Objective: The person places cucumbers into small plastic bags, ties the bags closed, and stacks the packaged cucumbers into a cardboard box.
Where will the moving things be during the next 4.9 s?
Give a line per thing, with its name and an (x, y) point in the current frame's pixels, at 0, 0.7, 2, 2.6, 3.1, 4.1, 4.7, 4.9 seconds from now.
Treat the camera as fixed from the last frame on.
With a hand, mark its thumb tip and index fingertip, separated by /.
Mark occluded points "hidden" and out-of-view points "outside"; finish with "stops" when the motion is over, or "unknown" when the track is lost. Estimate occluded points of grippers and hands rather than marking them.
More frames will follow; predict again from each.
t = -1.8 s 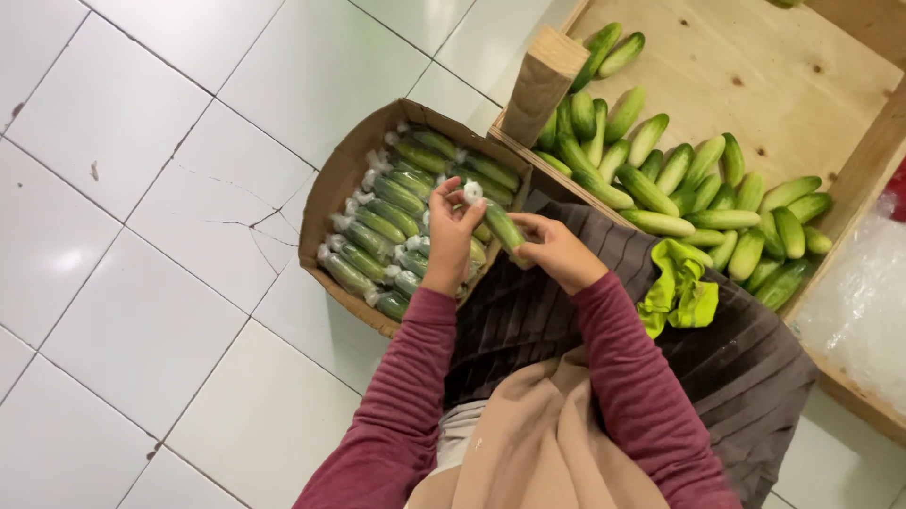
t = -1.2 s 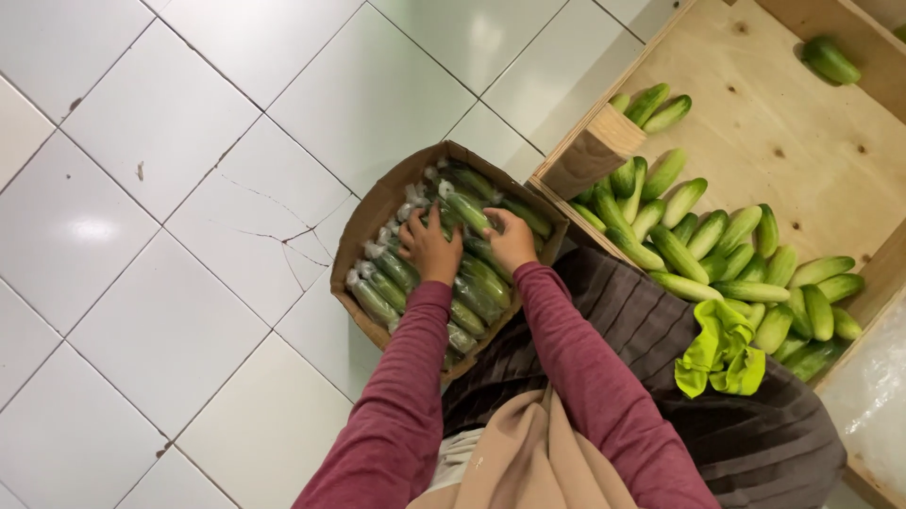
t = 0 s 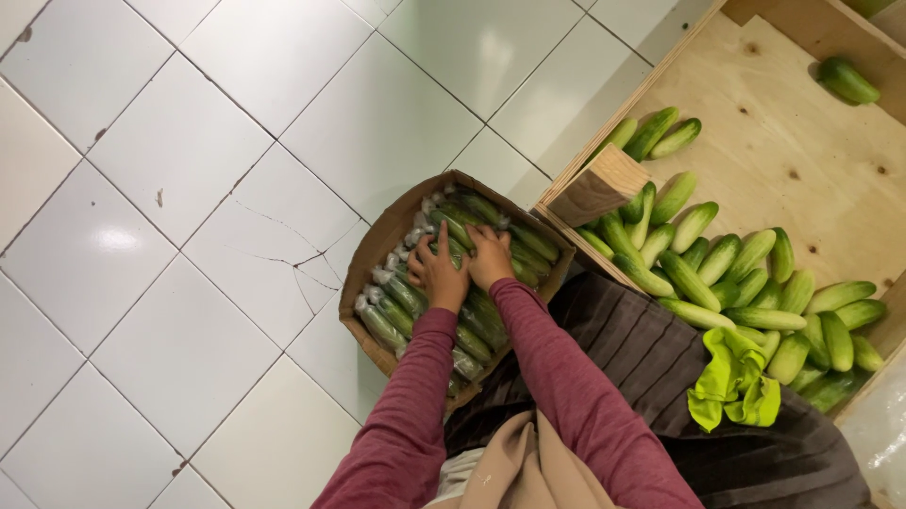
cucumber in a tied plastic bag: (454, 229) (510, 270) stops
lime green cloth: (733, 382) (733, 382) (726, 371) (700, 367) (767, 375) (813, 423) (825, 411) (812, 414)
green cucumber: hidden hidden hidden (603, 196) (692, 281) (764, 421) (739, 391) (733, 378)
left hand: (463, 258)/(445, 226) (477, 266)/(455, 241) (602, 218)/(597, 179) (598, 209)/(597, 204) (689, 280)/(683, 250) (781, 398)/(791, 397) (753, 370)/(731, 389) (750, 352)/(751, 367)
right hand: (467, 256)/(466, 228) (541, 286)/(536, 263) (722, 387)/(725, 353) (701, 380)/(702, 350) (762, 390)/(820, 370) (866, 418)/(852, 405) (841, 409)/(847, 401) (825, 414)/(833, 405)

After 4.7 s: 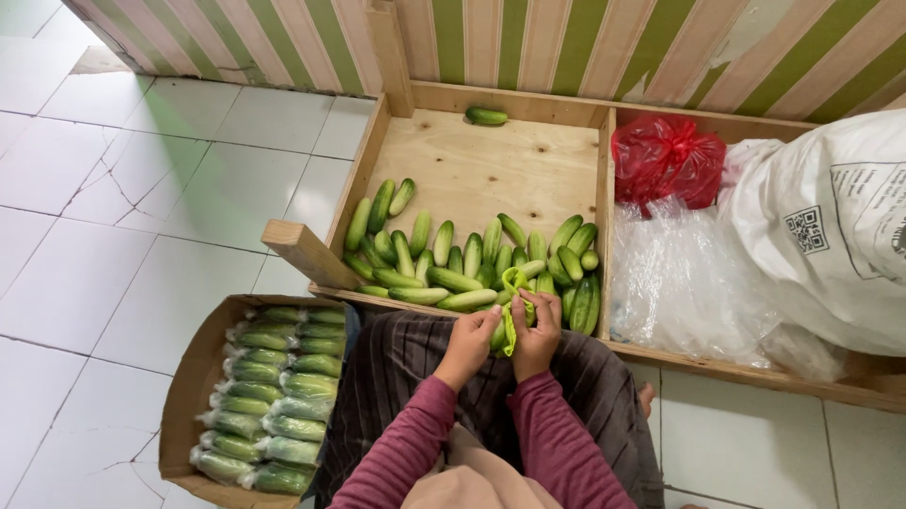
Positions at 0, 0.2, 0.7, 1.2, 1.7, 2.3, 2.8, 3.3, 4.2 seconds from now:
lime green cloth: (512, 304) (496, 310) (513, 304) (487, 311) (476, 320) (496, 312) (515, 304) (497, 317) (512, 312)
green cucumber: (501, 331) (489, 324) (507, 337) (484, 316) (482, 308) (491, 328) (505, 330) (490, 320) (501, 341)
left hand: (497, 310)/(497, 333) (482, 298)/(497, 309) (514, 311)/(512, 318) (481, 298)/(493, 299) (475, 296)/(481, 291) (485, 294)/(494, 301) (505, 307)/(509, 311) (479, 296)/(493, 302) (498, 305)/(500, 303)
right hand: (518, 296)/(520, 289) (503, 305)/(505, 296) (527, 297)/(526, 290) (497, 315)/(494, 298) (483, 329)/(480, 309) (507, 311)/(505, 294) (523, 306)/(526, 290) (500, 324)/(505, 302) (517, 312)/(520, 296)

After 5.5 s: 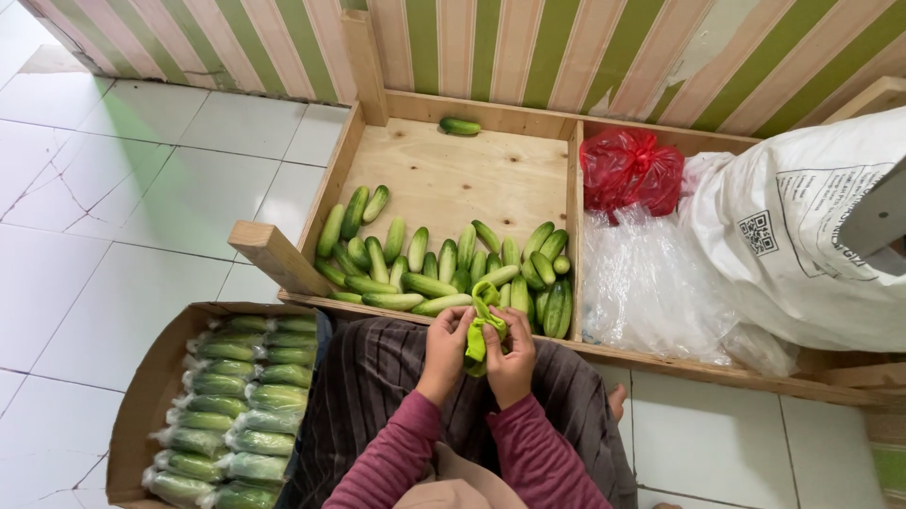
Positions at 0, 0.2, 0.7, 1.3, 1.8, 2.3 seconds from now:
lime green cloth: (481, 322) (458, 338) (465, 336) (475, 322) (489, 317) (454, 340)
green cucumber: (476, 353) (460, 320) hidden hidden (479, 355) (460, 324)
left hand: (472, 308)/(476, 309) (452, 302)/(460, 294) (457, 310)/(464, 304) (468, 314)/(477, 314) (481, 319)/(486, 323) (451, 310)/(459, 311)
right hand: (488, 322)/(490, 308) (464, 340)/(462, 326) (473, 336)/(473, 321) (483, 329)/(483, 314) (498, 318)/(499, 304) (460, 344)/(457, 329)

